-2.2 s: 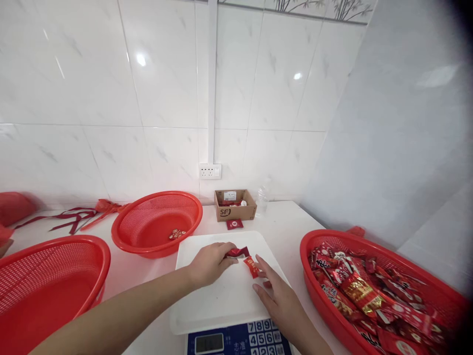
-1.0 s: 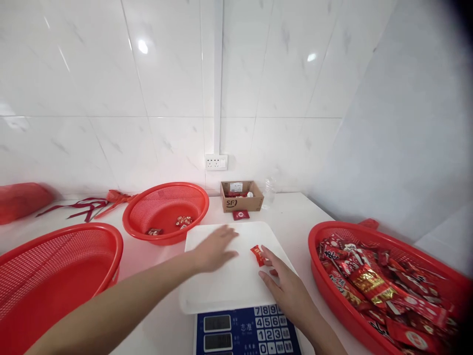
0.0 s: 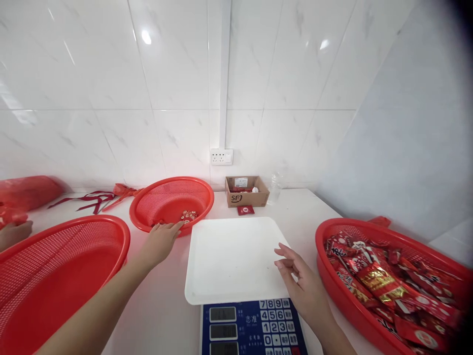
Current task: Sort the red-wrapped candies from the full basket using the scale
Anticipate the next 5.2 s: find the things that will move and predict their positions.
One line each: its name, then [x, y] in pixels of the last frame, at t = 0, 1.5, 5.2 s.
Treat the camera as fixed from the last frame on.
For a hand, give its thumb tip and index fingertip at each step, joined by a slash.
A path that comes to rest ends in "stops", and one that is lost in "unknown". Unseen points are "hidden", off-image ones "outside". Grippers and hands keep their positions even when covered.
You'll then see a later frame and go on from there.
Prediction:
left hand: [178, 230]/[185, 222] [139, 324]/[152, 295] [137, 232]/[135, 224]
right hand: [280, 261]/[277, 247] [274, 263]/[270, 251] [270, 263]/[263, 256]

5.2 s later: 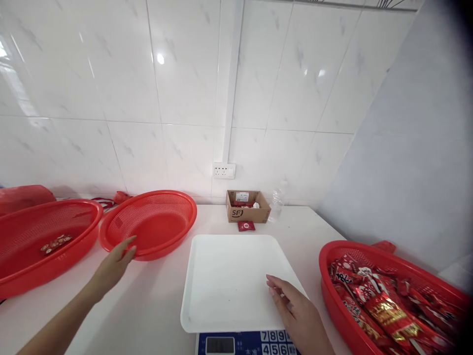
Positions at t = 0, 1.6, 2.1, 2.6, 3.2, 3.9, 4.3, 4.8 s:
red snack packet with black lettering and gold back: hidden hidden hidden [377, 297] [270, 273] [241, 282] [247, 292] [242, 293]
left hand: [135, 244]/[134, 235] [182, 273]/[179, 249] [203, 263]/[203, 246] [229, 279]/[238, 262] [234, 280]/[242, 262] [232, 274]/[238, 272] [237, 288]/[240, 290] [236, 285]/[231, 293]
right hand: [272, 287]/[266, 278] [338, 307]/[334, 294] unknown

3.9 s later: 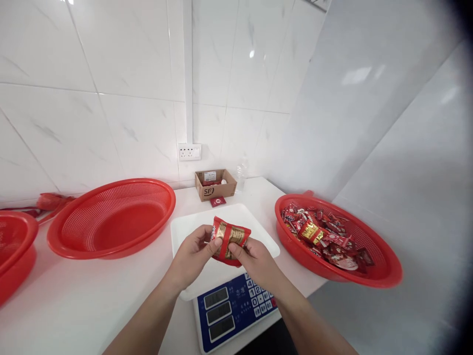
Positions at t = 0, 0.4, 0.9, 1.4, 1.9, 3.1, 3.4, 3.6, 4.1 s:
red snack packet with black lettering and gold back: [230, 242] [236, 247] [233, 249] [229, 236] [220, 243] [231, 253] [227, 248] [227, 249] [223, 254]
left hand: [223, 237]/[225, 236] [229, 246]/[230, 249] [228, 244]/[223, 253] [238, 256]/[228, 225] [222, 238]/[224, 240] [229, 249]/[235, 246] [223, 246]/[229, 239] [224, 247]/[230, 239] [228, 250]/[231, 246]
right hand: [228, 242]/[219, 240] [236, 238]/[233, 248] [232, 239]/[232, 253] [230, 242]/[229, 243] [230, 252]/[230, 255] [246, 242]/[247, 252] [239, 250]/[229, 243] [238, 249]/[228, 241] [234, 248]/[232, 254]

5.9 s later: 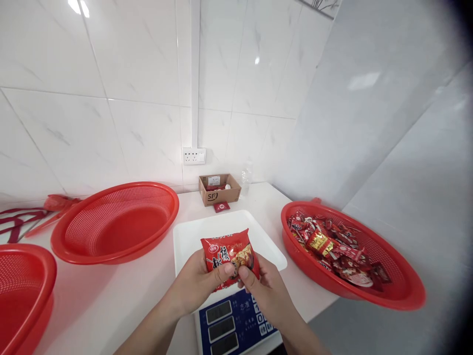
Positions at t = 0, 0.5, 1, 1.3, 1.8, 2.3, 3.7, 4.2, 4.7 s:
red snack packet with black lettering and gold back: [228, 257] [232, 262] [232, 260] [232, 260] [230, 262] [234, 264] [231, 271] [235, 269] [228, 262]
left hand: [238, 264]/[246, 262] [242, 269]/[251, 266] [246, 281]/[251, 278] [242, 277]/[249, 275] [241, 273]/[251, 270] [244, 277]/[257, 273] [236, 261]/[225, 273] [237, 265]/[236, 270] [233, 254]/[240, 260]
right hand: [239, 265]/[234, 271] [241, 262]/[236, 276] [241, 262]/[236, 277] [244, 266]/[239, 280] [242, 272]/[228, 278] [241, 269]/[229, 281] [242, 270]/[228, 263] [239, 265]/[232, 266] [239, 275]/[227, 262]

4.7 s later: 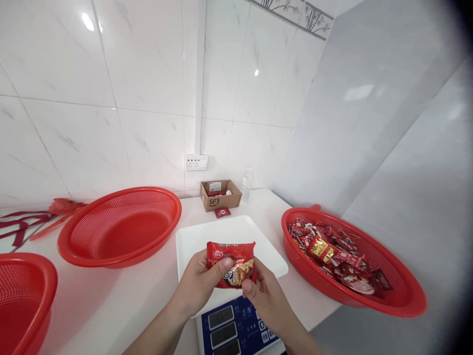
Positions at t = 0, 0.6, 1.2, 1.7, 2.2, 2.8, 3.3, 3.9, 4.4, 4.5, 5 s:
red snack packet with black lettering and gold back: [231, 264] [235, 259] [240, 254] [239, 255] [233, 262] [234, 271] [238, 270] [231, 270] [240, 259] [238, 259] [242, 262]
left hand: [236, 256]/[243, 262] [238, 259]/[250, 272] [243, 265]/[253, 275] [240, 264]/[247, 274] [232, 255]/[242, 258] [236, 263]/[227, 273] [233, 258]/[232, 266] [226, 254]/[218, 269] [241, 270]/[250, 275] [241, 271]/[250, 279] [246, 277]/[253, 281]
right hand: [242, 276]/[230, 264] [242, 266]/[233, 267] [246, 260]/[242, 276] [244, 262]/[239, 278] [244, 269]/[235, 271] [246, 268]/[235, 263] [247, 263]/[237, 260] [239, 272]/[233, 274] [252, 272]/[240, 270] [250, 277]/[238, 279] [246, 270]/[241, 289]

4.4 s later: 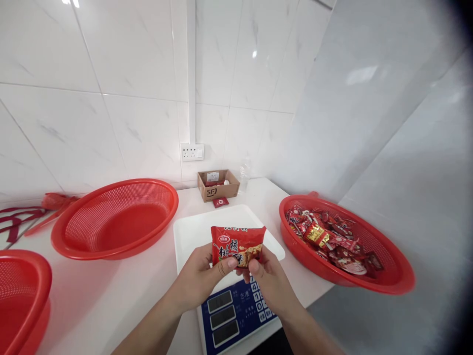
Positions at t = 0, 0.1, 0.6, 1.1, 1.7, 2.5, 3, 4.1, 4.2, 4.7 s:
red snack packet with black lettering and gold back: [237, 248] [236, 248] [240, 250] [236, 253] [234, 254] [236, 256] [235, 259] [235, 259] [234, 261] [232, 261]
left hand: [239, 258]/[248, 263] [238, 259]/[247, 266] [243, 265]/[251, 268] [243, 265]/[252, 265] [245, 270]/[250, 268] [239, 262]/[251, 264] [239, 258]/[246, 250] [237, 258]/[236, 254] [231, 252]/[229, 257] [231, 249]/[223, 259]
right hand: [249, 260]/[237, 258] [247, 265]/[236, 267] [244, 259]/[239, 276] [241, 263]/[239, 279] [242, 273]/[235, 284] [243, 277]/[231, 281] [241, 260]/[225, 263] [242, 262]/[231, 255] [241, 263]/[231, 260] [246, 267]/[233, 256]

